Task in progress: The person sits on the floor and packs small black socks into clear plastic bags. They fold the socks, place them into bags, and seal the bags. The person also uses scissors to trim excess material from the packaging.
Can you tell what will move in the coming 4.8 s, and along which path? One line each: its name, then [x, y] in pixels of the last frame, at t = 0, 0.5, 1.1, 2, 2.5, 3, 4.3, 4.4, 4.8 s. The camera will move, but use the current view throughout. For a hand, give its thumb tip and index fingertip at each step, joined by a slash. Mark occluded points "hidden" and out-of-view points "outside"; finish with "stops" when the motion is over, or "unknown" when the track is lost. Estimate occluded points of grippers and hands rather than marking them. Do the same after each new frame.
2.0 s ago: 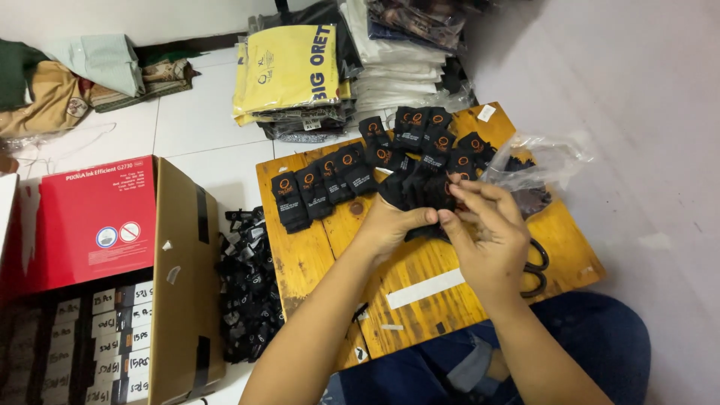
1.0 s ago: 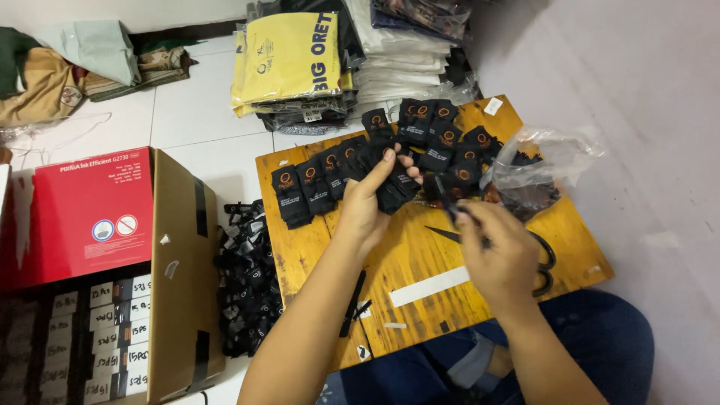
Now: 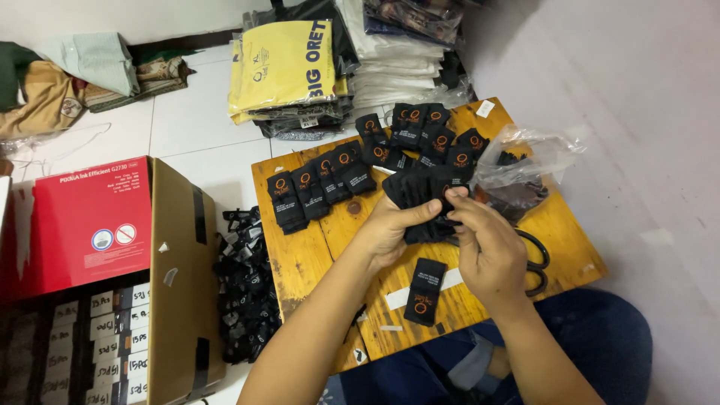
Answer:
bundle of black socks: [425, 202] [398, 187] [414, 199] [398, 181] [389, 177] [388, 176] [410, 194] [411, 193] [433, 225]
black sock with orange logo: [425, 291] [425, 294] [482, 232] [415, 182] hidden hidden hidden hidden hidden
black sock with orange logo: [460, 165] [460, 165] [460, 165] [460, 165] [457, 163] [446, 184] [474, 222] [486, 226] [472, 228]
left hand: [447, 200]/[447, 179] [415, 174]/[418, 161] [438, 201]/[438, 167] [421, 175]/[421, 156] [407, 169]/[409, 152] [401, 164]/[406, 152] [420, 194]/[414, 170] [422, 196]/[417, 171] [450, 240]/[455, 189]
right hand: [455, 217]/[447, 214] [427, 286]/[415, 273] [487, 226]/[497, 208] [456, 217]/[453, 201] [447, 201]/[446, 169] [467, 189]/[461, 180] [481, 223]/[494, 187] [502, 221]/[509, 191] [472, 214]/[489, 179]

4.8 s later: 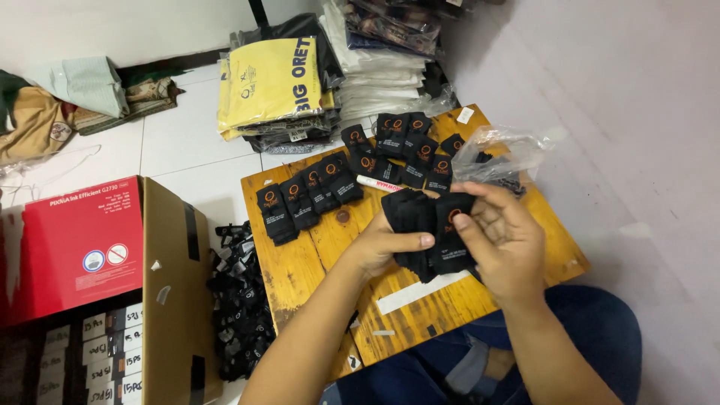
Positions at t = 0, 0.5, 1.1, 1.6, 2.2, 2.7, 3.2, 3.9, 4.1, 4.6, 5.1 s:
bundle of black socks: [419, 232] [419, 236] [422, 239] [405, 237] [418, 227] [408, 222] [401, 215] [411, 220] [412, 221] [412, 225] [410, 228]
black-handled scissors: [476, 258] [476, 258] [476, 258] [476, 258] [476, 258] [486, 255] [522, 270] [495, 287] stops
black sock with orange logo: [454, 233] [434, 242] [438, 248] [411, 248] [484, 256] [447, 289] stops
left hand: [436, 246]/[438, 197] [428, 252]/[437, 199] [427, 253]/[436, 203] [403, 248]/[427, 205] [429, 238]/[430, 194] [414, 226]/[420, 193] [407, 215]/[411, 182] [418, 225]/[424, 187] [419, 226]/[425, 189] [419, 226]/[427, 189] [413, 227]/[421, 199]
right hand: [454, 219]/[468, 186] [471, 219]/[462, 202] [482, 240]/[480, 242] [494, 278]/[491, 251] [476, 266]/[486, 255] [502, 281]/[497, 242] [532, 315]/[517, 252] [530, 326]/[478, 268] [495, 310]/[477, 267] [506, 328]/[471, 271] [503, 326]/[466, 274]

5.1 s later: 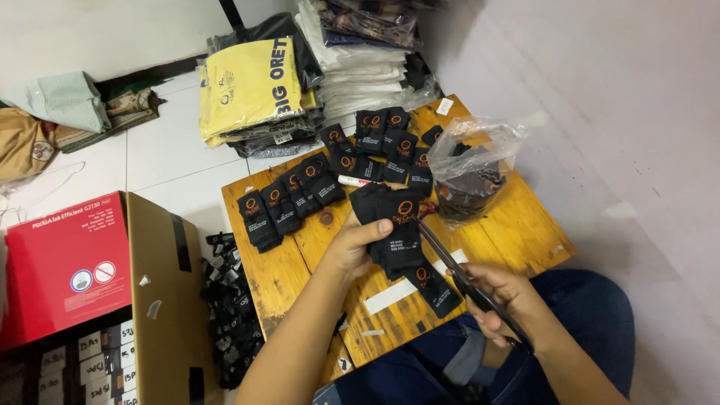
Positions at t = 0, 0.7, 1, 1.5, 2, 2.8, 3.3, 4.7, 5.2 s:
bundle of black socks: [390, 227] [390, 226] [380, 215] [384, 207] [395, 216] [405, 219] [429, 237] [375, 200] [314, 175]
black-handled scissors: [470, 286] [480, 284] [495, 265] [503, 257] stops
black sock with orange logo: [433, 288] [433, 288] [433, 288] [431, 281] [490, 218] [427, 213] hidden hidden hidden
left hand: [392, 226]/[400, 197] [392, 225]/[410, 204] [383, 210]/[396, 189] [385, 211]/[397, 184] [409, 225]/[408, 186] [422, 216]/[418, 202] [445, 252]/[447, 221] [412, 208]/[402, 186] [338, 170]/[332, 155]
right hand: [487, 321]/[450, 269] [506, 324]/[466, 271] [503, 297]/[493, 247] [429, 303]/[435, 271] [474, 244]/[491, 219] [407, 245]/[420, 201] [418, 274]/[443, 199] [415, 278]/[448, 201] [372, 161]/[365, 132]

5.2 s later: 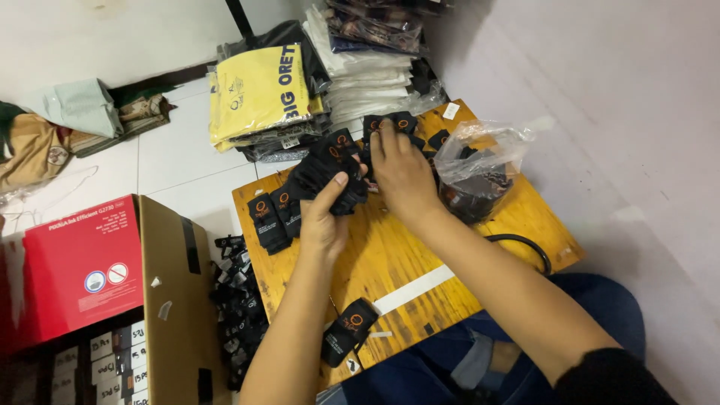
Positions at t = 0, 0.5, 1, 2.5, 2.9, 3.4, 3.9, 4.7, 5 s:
bundle of black socks: [327, 178] [341, 183] [399, 208] [432, 233] [440, 233] [628, 247] [666, 266] [490, 241] [456, 254]
clear plastic bag of socks: [477, 172] [477, 172] [477, 172] [477, 172] [477, 172] [477, 172] [492, 180] [437, 297] [428, 307]
black sock with orange logo: hidden [394, 178] [426, 196] hidden hidden hidden hidden hidden hidden
left hand: [351, 173]/[345, 159] [359, 182]/[362, 167] [424, 217]/[417, 193] [447, 223]/[440, 198] [430, 228]/[444, 198] [440, 202]/[441, 192] [486, 180]/[494, 188] [425, 302]/[452, 301] [417, 306]/[440, 304]
right hand: [383, 165]/[377, 136] [410, 191]/[401, 169] [432, 239]/[427, 206] [425, 266]/[440, 210] [438, 264]/[457, 215] [619, 266]/[621, 237] [665, 295]/[654, 250] [520, 276]/[506, 242] [465, 287]/[434, 237]

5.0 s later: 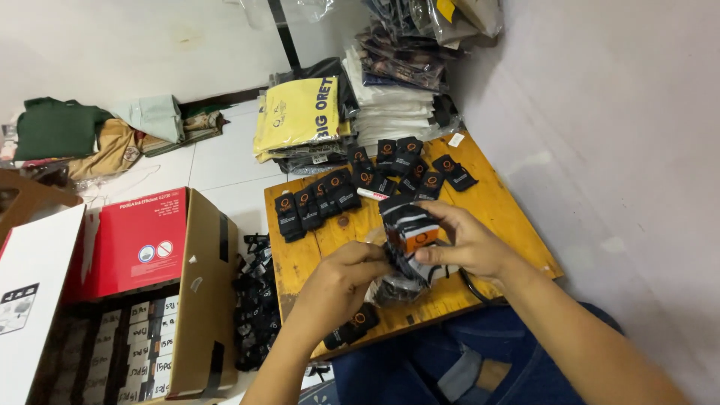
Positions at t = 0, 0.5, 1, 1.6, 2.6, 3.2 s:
bundle of black socks: [412, 234] [398, 236] [408, 257] [410, 259] [412, 246] hidden
clear plastic bag of socks: [394, 281] [398, 279] [406, 277] [402, 278] [407, 266] [404, 277]
left hand: [377, 269]/[394, 269] [373, 262]/[385, 266] [374, 233]/[383, 242] [377, 242]/[384, 245] [384, 276]/[391, 255] [406, 256]/[402, 260]
right hand: [414, 257]/[399, 222] [407, 271]/[402, 214] [425, 280]/[404, 229] [440, 271]/[398, 236] [429, 250]/[410, 225] [415, 259]/[401, 239]

